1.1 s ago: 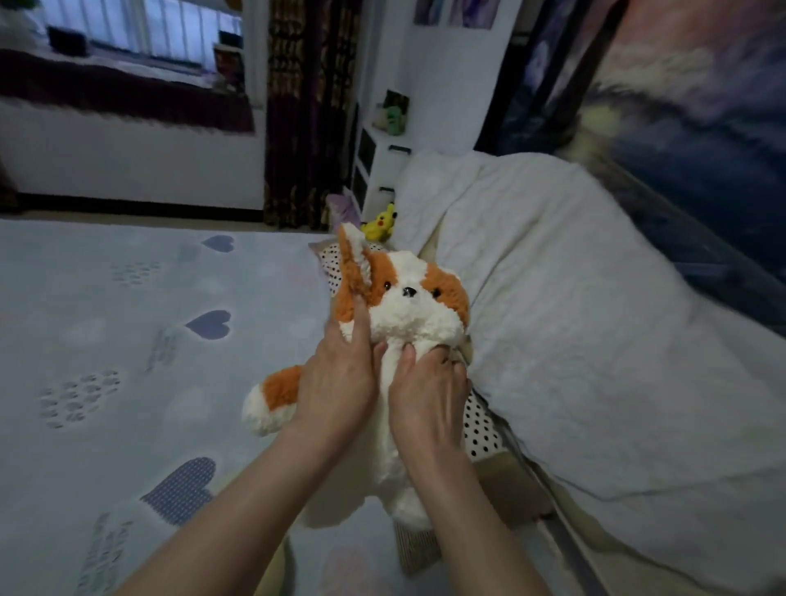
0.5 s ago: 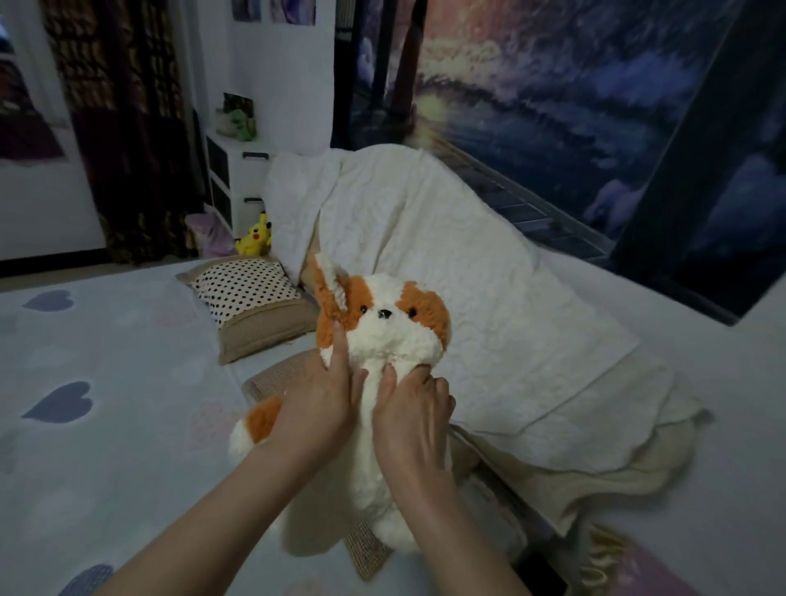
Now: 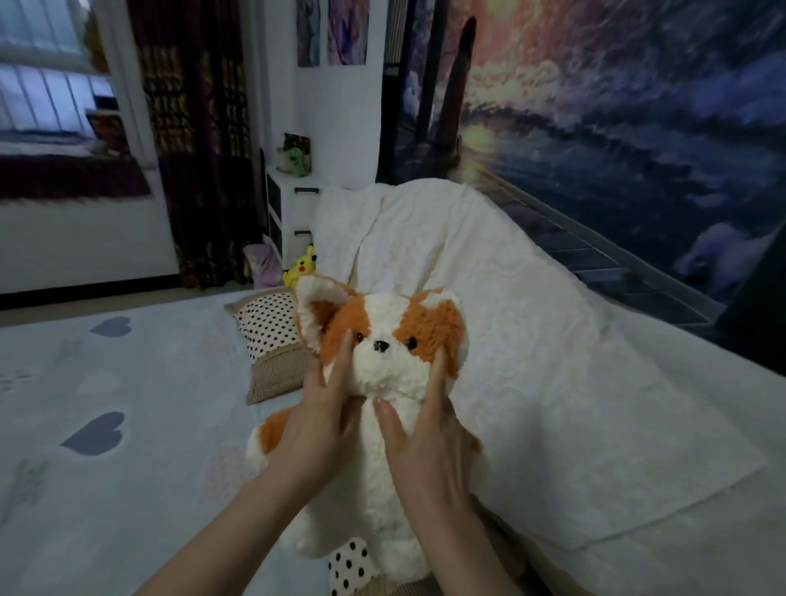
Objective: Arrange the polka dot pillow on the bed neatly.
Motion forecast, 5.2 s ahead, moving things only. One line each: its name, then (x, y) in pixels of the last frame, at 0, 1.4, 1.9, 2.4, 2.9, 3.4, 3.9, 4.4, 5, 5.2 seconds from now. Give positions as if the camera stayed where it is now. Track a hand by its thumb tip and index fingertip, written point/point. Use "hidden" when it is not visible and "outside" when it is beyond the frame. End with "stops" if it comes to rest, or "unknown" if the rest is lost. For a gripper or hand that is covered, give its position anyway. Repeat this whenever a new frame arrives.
orange and white plush dog: (372, 418) (347, 325) (364, 342) (359, 346) (359, 346) (359, 342) (360, 352) (362, 356) (355, 354) (355, 354)
left hand: (361, 399)/(338, 330) (339, 325)/(347, 279) (346, 351)/(364, 333) (325, 367)/(347, 347) (318, 390)/(332, 363) (346, 376)/(337, 349) (348, 381)/(349, 354) (356, 386)/(346, 355) (340, 387)/(339, 363) (330, 391)/(330, 365)
right hand: (373, 403)/(442, 350) (358, 321)/(375, 311) (361, 341)/(385, 323) (368, 362)/(379, 336) (350, 378)/(358, 346) (350, 354)/(374, 343) (356, 366)/(366, 362) (363, 364)/(355, 348) (356, 379)/(347, 358) (351, 381)/(341, 360)

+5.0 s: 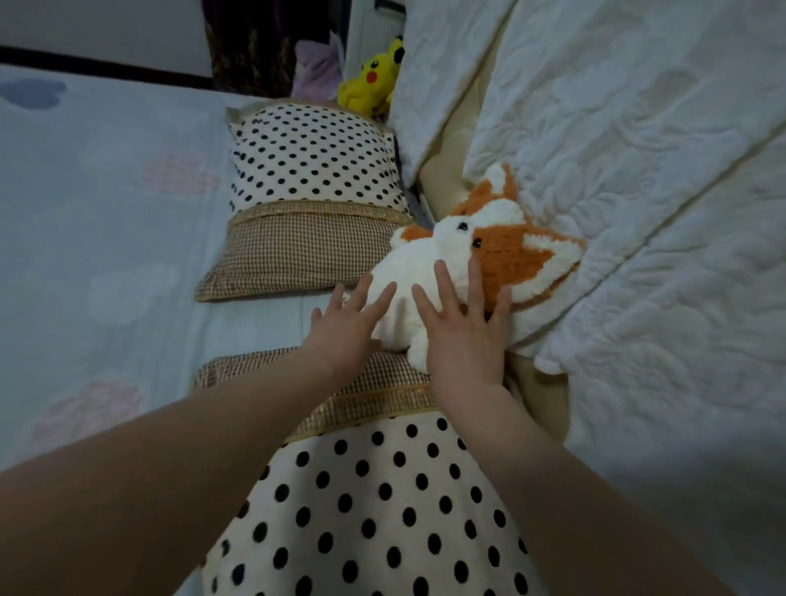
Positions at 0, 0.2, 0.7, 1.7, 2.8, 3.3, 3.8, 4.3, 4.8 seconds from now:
left hand: (376, 338)/(389, 280) (346, 351)/(364, 282) outside unknown
right hand: (422, 337)/(415, 275) (408, 348)/(396, 280) outside unknown

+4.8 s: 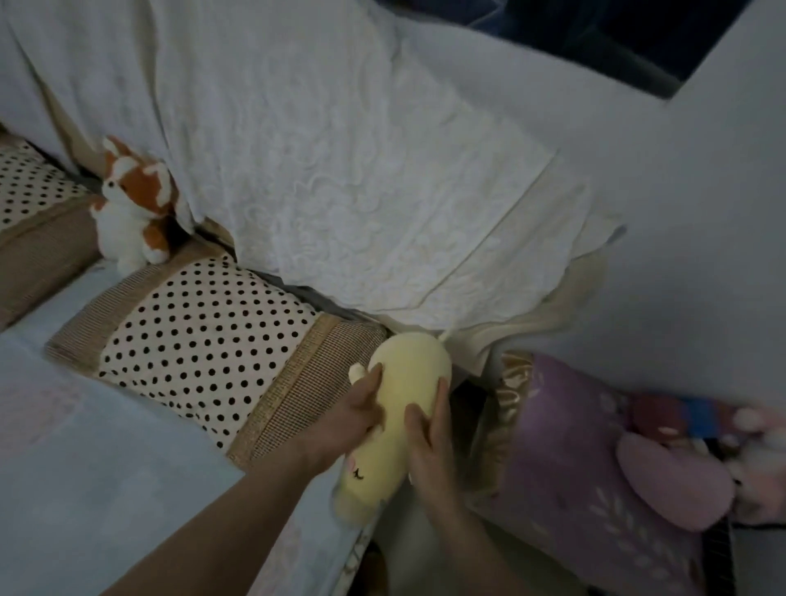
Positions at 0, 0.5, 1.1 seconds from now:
long pale yellow plush animal: (393, 418) (385, 379) (382, 389)
left hand: (380, 413)/(382, 365) (359, 401)/(368, 365) (353, 402)/(370, 367)
right hand: (408, 401)/(442, 372) (382, 383)/(408, 365) (395, 387)/(394, 361)

